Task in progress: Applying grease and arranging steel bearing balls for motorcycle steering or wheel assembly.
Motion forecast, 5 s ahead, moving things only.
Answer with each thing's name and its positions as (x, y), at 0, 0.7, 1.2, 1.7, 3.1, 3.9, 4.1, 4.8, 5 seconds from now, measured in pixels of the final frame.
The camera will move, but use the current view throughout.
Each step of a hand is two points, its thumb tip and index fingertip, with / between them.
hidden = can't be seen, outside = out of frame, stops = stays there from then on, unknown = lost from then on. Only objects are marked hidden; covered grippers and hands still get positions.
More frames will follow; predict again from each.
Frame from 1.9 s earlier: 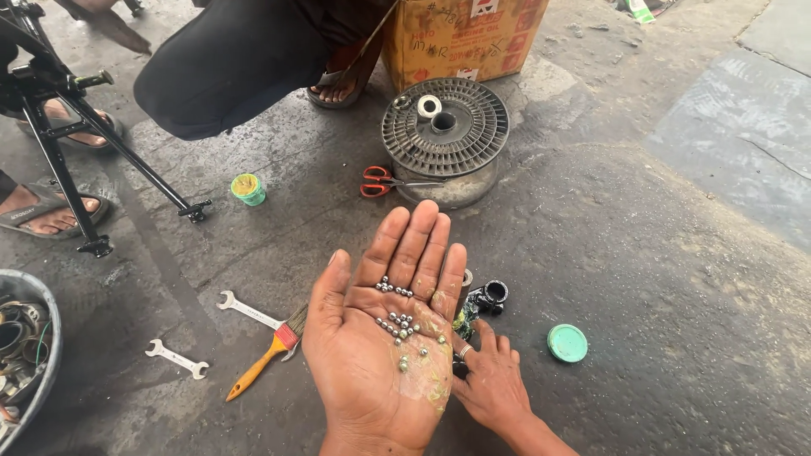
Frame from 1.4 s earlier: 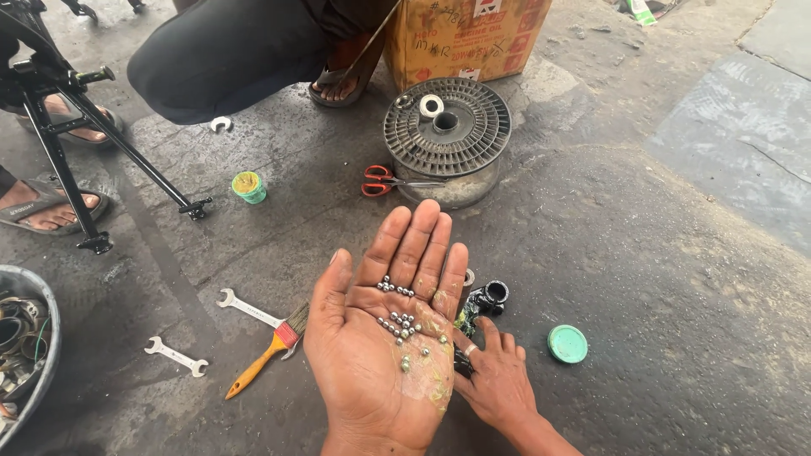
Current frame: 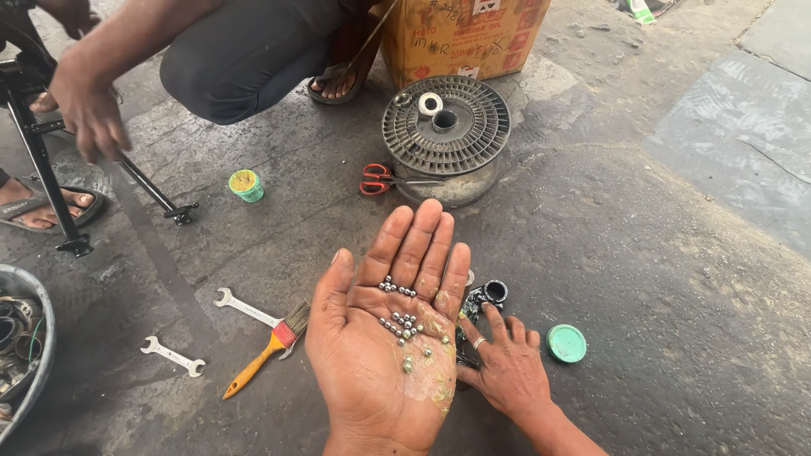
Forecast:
steel bearing balls: (403, 322) (405, 322) (408, 321) (413, 324) (434, 412) (430, 408) (404, 387) (393, 304) (392, 310)
left hand: (340, 256)/(408, 214) (344, 255)/(412, 214) (346, 255)/(415, 213) (347, 257)/(417, 215) (396, 327)/(429, 241) (437, 356)/(422, 234) (368, 298)/(402, 224) (382, 254)/(381, 166) (357, 234)/(379, 180)
right hand: (449, 370)/(459, 317) (452, 351)/(464, 306) (452, 345)/(465, 304) (460, 359)/(468, 317) (564, 355)/(524, 278) (588, 305)/(554, 229) (565, 322)/(536, 247) (517, 284)/(492, 225) (515, 281)/(490, 230)

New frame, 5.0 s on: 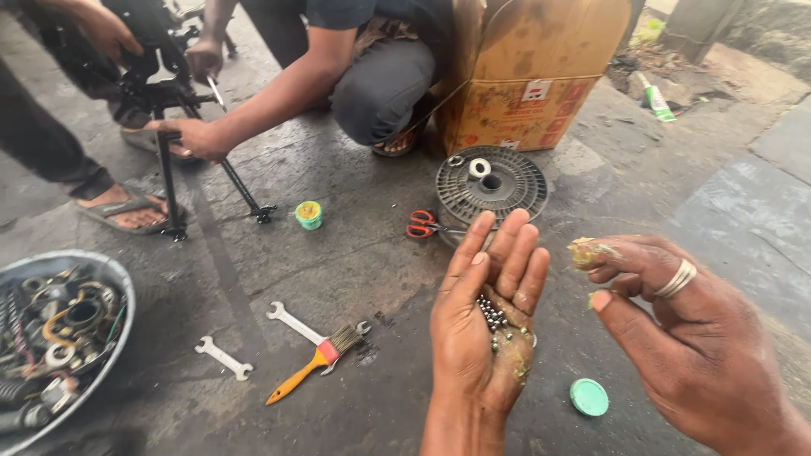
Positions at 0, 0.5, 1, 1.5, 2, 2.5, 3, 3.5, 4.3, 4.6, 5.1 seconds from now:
steel bearing balls: (492, 317) (466, 326) (480, 348) (480, 345) (464, 342) (457, 338) (449, 335) (439, 337) (486, 340) (485, 348) (469, 356)
left hand: (473, 255)/(488, 218) (371, 268)/(467, 218) (396, 282)/(487, 223) (402, 283)/(488, 223) (390, 284)/(456, 229) (383, 285)/(442, 229) (380, 287)/(432, 235) (374, 279)/(428, 234) (420, 263)/(493, 229) (414, 264)/(494, 226) (390, 270)/(473, 224)
right hand: (600, 301)/(584, 261) (586, 307)/(556, 272) (588, 364)/(527, 334) (572, 381)/(502, 353) (573, 399)/(525, 384) (573, 399)/(506, 381) (554, 409)/(496, 373) (588, 398)/(566, 365) (483, 400)/(497, 364) (470, 399)/(509, 368) (485, 401)/(507, 367)

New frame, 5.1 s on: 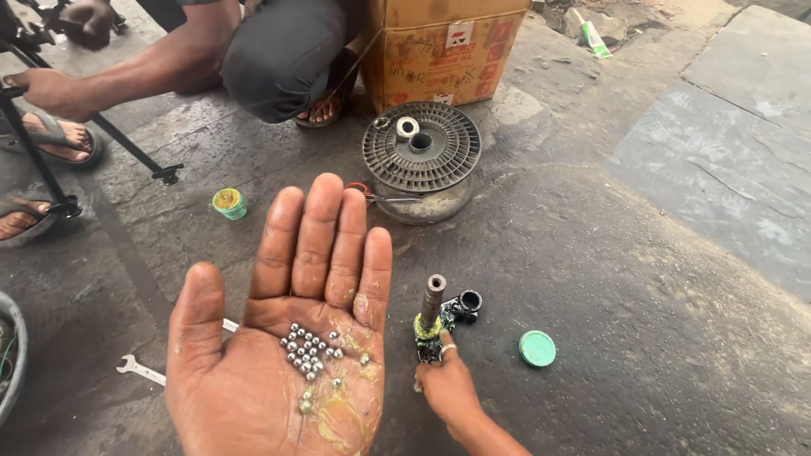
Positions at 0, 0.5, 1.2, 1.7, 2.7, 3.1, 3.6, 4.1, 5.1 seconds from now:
steel bearing balls: (307, 352) (308, 349) (314, 346) (316, 344) (318, 345) (319, 348) (324, 346) (330, 346) (309, 354)
left hand: (194, 266)/(293, 196) (195, 263)/(295, 201) (204, 264)/(301, 197) (205, 261)/(304, 196) (212, 259)/(307, 198) (210, 263)/(308, 200) (217, 264)/(314, 199) (226, 262)/(319, 202) (222, 284)/(292, 221)
right hand: (423, 371)/(446, 333) (422, 370)/(450, 335) (426, 365)/(445, 324) (424, 376)/(444, 338) (421, 373)/(442, 338) (422, 373)/(442, 336) (428, 364)/(451, 331) (418, 373)/(433, 343) (428, 218)/(418, 234)

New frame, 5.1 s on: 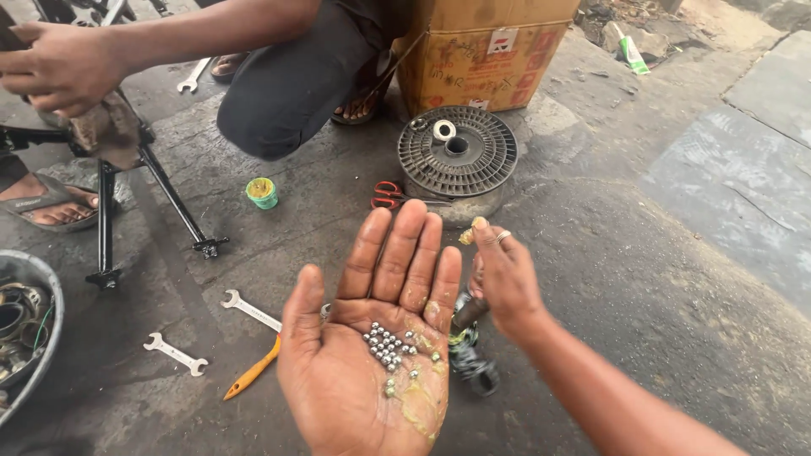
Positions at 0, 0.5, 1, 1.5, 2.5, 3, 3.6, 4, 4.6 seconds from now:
steel bearing balls: (387, 347) (364, 344) (331, 347) (321, 345) (322, 349) (327, 352) (336, 349) (340, 346) (348, 345)
steering stem with black fork clamp: (465, 337) (468, 377) (448, 374) stops
left hand: (305, 271)/(379, 215) (275, 271)/(349, 205) (231, 276)/(302, 205) (221, 274)/(297, 202) (218, 273)/(297, 199) (221, 275)/(302, 200) (234, 269)/(316, 200) (238, 267)/(320, 196) (246, 267)/(326, 199)
right hand: (480, 223)/(467, 239) (447, 290)/(436, 296) (473, 416)/(467, 386) (475, 422)/(462, 370) (471, 412)/(455, 362) (480, 428)/(452, 384) (491, 418)/(459, 377) (513, 414)/(480, 370) (490, 418)/(495, 368)

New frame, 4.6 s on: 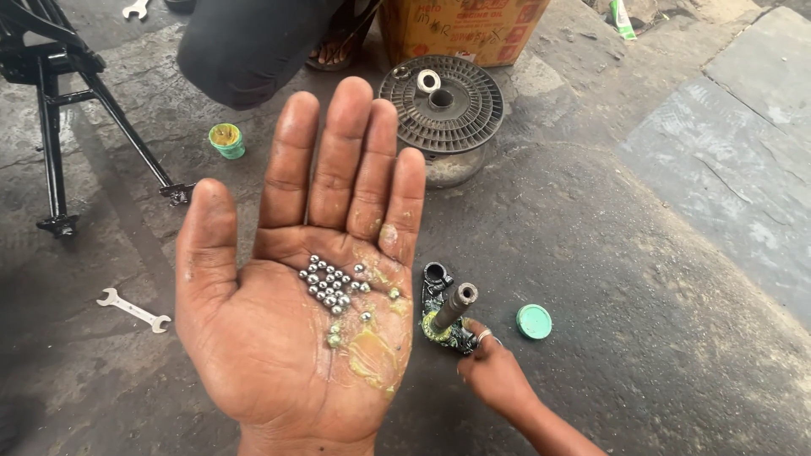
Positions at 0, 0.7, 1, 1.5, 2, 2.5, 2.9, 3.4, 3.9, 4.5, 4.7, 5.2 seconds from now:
steel bearing balls: (329, 285) (334, 281) (317, 276) (311, 278) (315, 282) (323, 288) (316, 289) (302, 288) (297, 299) (385, 291) (407, 284) (431, 283)
left hand: (201, 189)/(303, 105) (213, 188)/(307, 102) (197, 183)/(290, 94) (191, 185)/(284, 95) (193, 187)/(286, 101) (200, 186)/(296, 100) (196, 187)/(295, 91) (183, 188)/(282, 100) (182, 213)/(267, 145) (310, 192)/(368, 154) (339, 184)/(393, 148) (346, 197)/(433, 157)
right hand: (466, 369)/(471, 322) (452, 350)/(453, 349) (466, 347)/(468, 344) (469, 347)/(481, 340) (459, 358)/(463, 321) (461, 349)/(465, 315) (471, 341)/(467, 344) (475, 340)/(478, 338) (463, 355)/(450, 316) (470, 356)/(467, 327) (462, 364)/(469, 331) (455, 369)/(473, 326)

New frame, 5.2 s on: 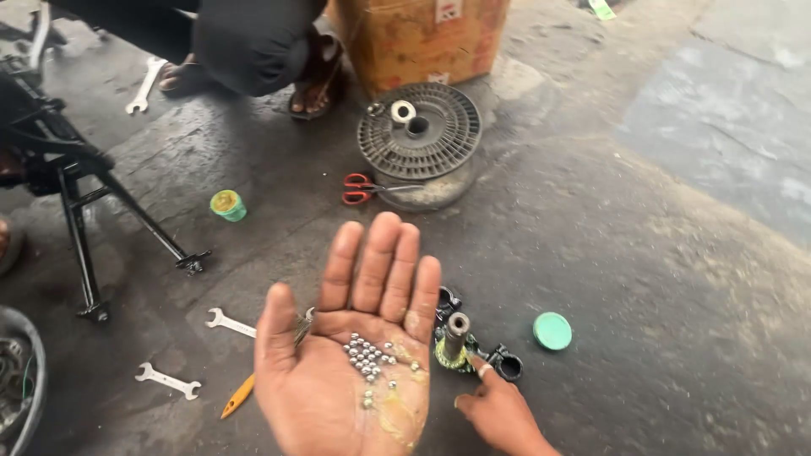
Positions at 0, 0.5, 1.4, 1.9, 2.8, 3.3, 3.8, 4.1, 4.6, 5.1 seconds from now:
steel bearing balls: (367, 357) (383, 365) (360, 374) (360, 370) (357, 357) (347, 358) (355, 359) (357, 360) (357, 367) (354, 360)
left hand: (274, 286)/(354, 232) (302, 296)/(382, 228) (276, 312)/(345, 239) (272, 314)/(343, 244) (279, 300)/(341, 242) (258, 297)/(333, 236) (265, 298)/(338, 235) (263, 297)/(342, 235) (262, 297)/(337, 239) (257, 296)/(337, 231)
right hand: (461, 406)/(476, 357) (562, 374)/(504, 328) (527, 373)/(528, 342) (504, 421)/(451, 386) (504, 386)/(494, 377) (464, 365)/(467, 360) (481, 367)/(476, 355) (478, 382)/(463, 353) (483, 374)/(465, 348) (479, 379)/(460, 344)

